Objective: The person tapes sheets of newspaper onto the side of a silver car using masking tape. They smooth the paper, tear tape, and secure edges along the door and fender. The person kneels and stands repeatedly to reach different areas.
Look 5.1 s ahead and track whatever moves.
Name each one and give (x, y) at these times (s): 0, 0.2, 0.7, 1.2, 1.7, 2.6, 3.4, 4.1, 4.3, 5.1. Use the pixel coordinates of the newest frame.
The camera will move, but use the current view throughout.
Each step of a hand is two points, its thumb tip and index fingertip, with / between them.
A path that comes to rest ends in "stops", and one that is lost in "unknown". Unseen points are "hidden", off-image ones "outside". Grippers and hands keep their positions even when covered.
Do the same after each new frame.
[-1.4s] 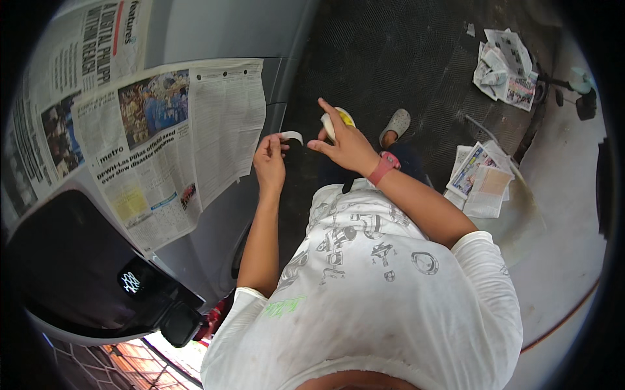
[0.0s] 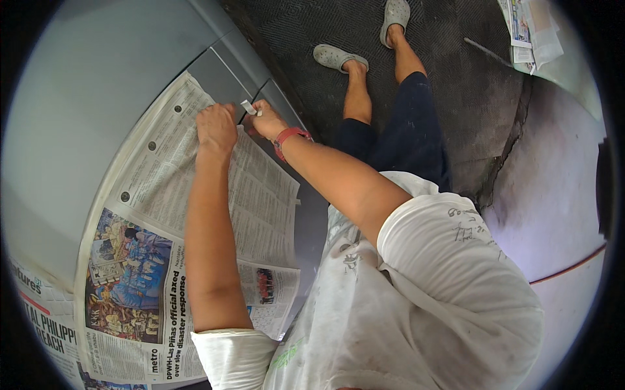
masking tape roll with yellow core: (254, 110) (264, 112) (277, 128) (446, 57) (528, 30) hidden hidden hidden hidden hidden
Lifestyle newspaper sheet: (542, 29) (542, 29) (542, 29) (542, 29) (546, 29) hidden (524, 176) (576, 102) hidden hidden
left hand: (225, 119)/(225, 113) (225, 116)/(224, 107) (231, 121)/(231, 116) (249, 121)/(241, 105) (404, 135)/(389, 118) (556, 67)/(520, 13) (521, 161)/(497, 122) (538, 77)/(511, 55) (537, 47)/(501, 7) unknown
right hand: (242, 119)/(250, 112) (239, 119)/(250, 123) (237, 131)/(254, 126) (421, 44)/(425, 39) (508, 4)/(522, 13) unknown

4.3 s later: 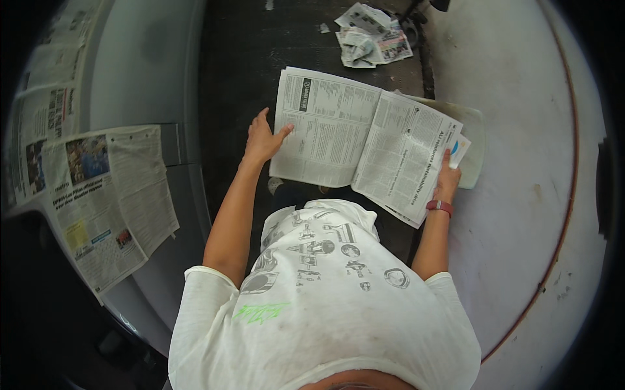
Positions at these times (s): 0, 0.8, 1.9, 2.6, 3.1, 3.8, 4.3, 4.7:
masking tape roll with yellow core: hidden (462, 148) hidden hidden (410, 64) outside (244, 28) (272, 26)
Lifestyle newspaper sheet: (366, 139) (432, 148) (435, 102) (408, 84) (436, 102) (285, 35) (215, 76) (216, 74)
left hand: (289, 126)/(271, 112) (436, 157)/(423, 140) (365, 123)/(359, 118) (305, 138)/(260, 126) (331, 138)/(347, 106) (114, 87)/(113, 81) (230, 48)/(218, 32) (200, 64)/(186, 48)
right hand: (445, 149)/(441, 154) (450, 147)/(453, 144) (496, 144)/(493, 143) (457, 91)/(449, 88) (408, 97)/(388, 76) outside (259, 56)/(244, 17) (259, 39)/(269, 36)

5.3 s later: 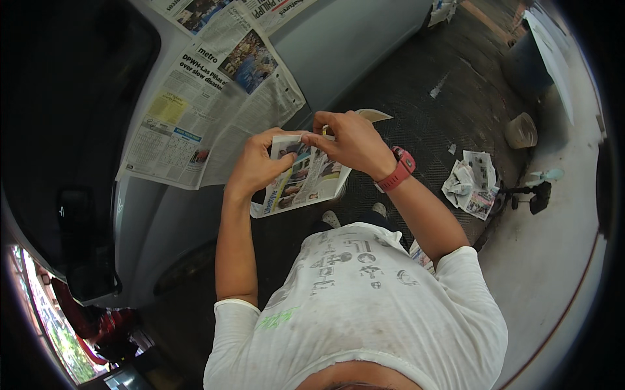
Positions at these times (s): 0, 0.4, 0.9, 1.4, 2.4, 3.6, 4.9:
masking tape roll with yellow core: (327, 131) (340, 126) (341, 100) (330, 87) (295, 49) (367, 154) (338, 131)
Lifestyle newspaper sheet: (305, 174) (301, 162) (265, 160) (253, 157) (250, 159) (269, 191) (293, 155)
left hand: (293, 158)/(301, 141) (264, 147)/(262, 144) (207, 156)/(203, 156) (165, 183)/(164, 184) (220, 138)/(217, 134) (267, 203)/(273, 194) (249, 144)/(243, 146)
right hand: (303, 140)/(322, 140) (341, 153)/(322, 121) (334, 100)/(323, 93) (304, 84)/(306, 83) (287, 76)/(255, 48) (346, 162)/(358, 143) (319, 142)/(322, 141)

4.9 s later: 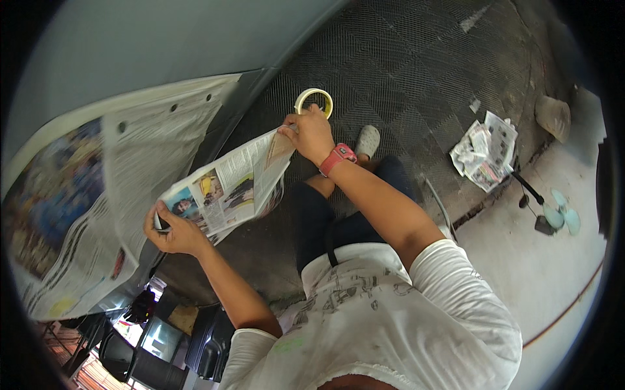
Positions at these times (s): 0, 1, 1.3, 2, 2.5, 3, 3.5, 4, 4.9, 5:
masking tape roll with yellow core: (313, 104) (296, 59) (297, 59) (296, 56) (293, 56) (291, 57) (293, 58) (300, 65) stops
Lifestyle newspaper sheet: (232, 185) (230, 118) (231, 119) (229, 119) (226, 116) (217, 118) (211, 117) (215, 117) (220, 118) (220, 117)
left hand: (159, 202)/(154, 206) (208, 76)/(207, 80) (208, 79)/(206, 83) (203, 75)/(210, 76) (219, 86)/(217, 70) (251, 91)/(242, 67) (262, 89)/(255, 65) (261, 92)/(253, 69) (258, 94)/(246, 72) (258, 95)/(246, 72)
right hand: (279, 130)/(285, 125) (273, 66)/(274, 67) (275, 67)/(276, 68) (273, 65)/(275, 66) (271, 67)/(272, 68) (267, 66)/(269, 68) (269, 65)/(272, 67) (281, 75)/(280, 75) stops

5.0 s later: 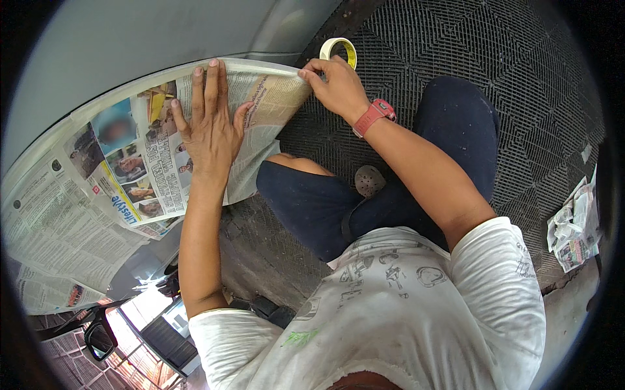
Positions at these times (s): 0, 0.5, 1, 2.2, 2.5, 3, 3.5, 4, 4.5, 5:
masking tape roll with yellow core: (338, 54) (325, 42) (322, 42) (330, 42) (336, 45) (331, 42) (333, 42) (345, 50) (300, 106) (258, 195)
Lifestyle newspaper sheet: (184, 144) (178, 145) (175, 144) (172, 143) (175, 143) (175, 145) (176, 142) (196, 140) (201, 139) (201, 139)
left hand: (250, 104)/(221, 68) (248, 102)/(221, 67) (260, 99)/(236, 61) (275, 95)/(257, 56) (277, 96)/(261, 56) (280, 95)/(265, 56) (287, 94)/(280, 56) (294, 109)/(271, 79) (200, 184)/(167, 191) (243, 188)/(236, 188)
right hand: (302, 74)/(305, 74) (289, 61)/(293, 61) (284, 59)/(291, 58) (288, 60)/(298, 61) (296, 60)/(303, 59) (292, 55)/(299, 55) (294, 54)/(303, 55) (306, 58)/(313, 44) (302, 120)/(291, 83) (259, 206)/(235, 169)

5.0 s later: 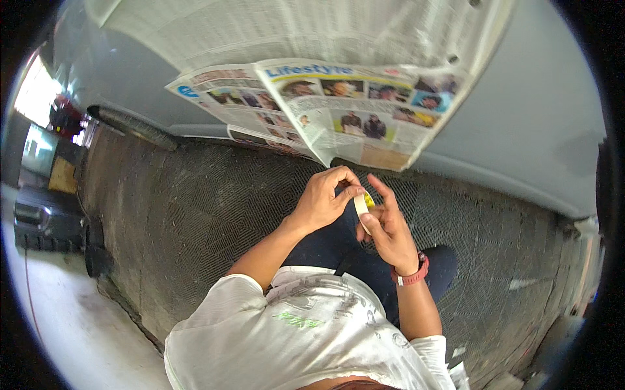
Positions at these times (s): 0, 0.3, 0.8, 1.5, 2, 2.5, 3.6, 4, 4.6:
masking tape roll with yellow core: (364, 205) (362, 192) (403, 212) (402, 216) (401, 185) (354, 175) hidden hidden (484, 98)
Lifestyle newspaper sheet: (312, 112) (312, 112) (323, 122) (318, 111) (312, 105) stops
short strip of masking tape: hidden (315, 160) (170, 102) (164, 76) (163, 76) (158, 78) stops
left hand: (360, 190)/(354, 184) (297, 145)/(291, 146) (176, 98)/(161, 102) (173, 74)/(154, 79) (175, 75)/(154, 92) (339, 182)/(335, 170) (274, 57)/(252, 63) (419, 95)/(376, 44) (446, 116)/(421, 55)
right hand: (361, 210)/(369, 178) (345, 208)/(350, 206) (395, 220)/(395, 219) (397, 221)/(397, 223) (399, 188)/(401, 168) (345, 202)/(345, 147) (446, 72)/(456, 82) (446, 69)/(452, 79) (486, 93)/(488, 95)

